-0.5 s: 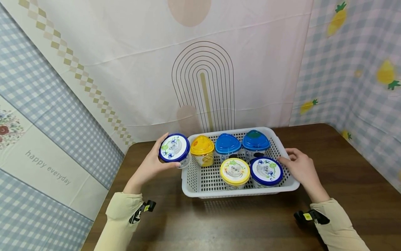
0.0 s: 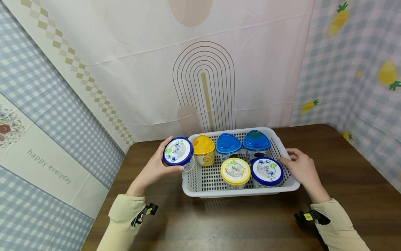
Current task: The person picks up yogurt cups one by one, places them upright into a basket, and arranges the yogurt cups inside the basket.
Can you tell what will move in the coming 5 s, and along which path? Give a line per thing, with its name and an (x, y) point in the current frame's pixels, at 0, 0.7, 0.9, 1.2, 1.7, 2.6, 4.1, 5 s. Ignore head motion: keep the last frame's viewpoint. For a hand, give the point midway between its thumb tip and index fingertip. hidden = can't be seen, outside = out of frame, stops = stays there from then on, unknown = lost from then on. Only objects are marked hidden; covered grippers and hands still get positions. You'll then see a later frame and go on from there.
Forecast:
yogurt cup with round blue-rimmed white lid: (179, 153) (183, 157) (185, 157) (188, 158) (192, 160) (198, 165) (204, 169) (207, 172)
left hand: (179, 152) (183, 154) (185, 155) (188, 156) (192, 158) (198, 162) (204, 167) (208, 169)

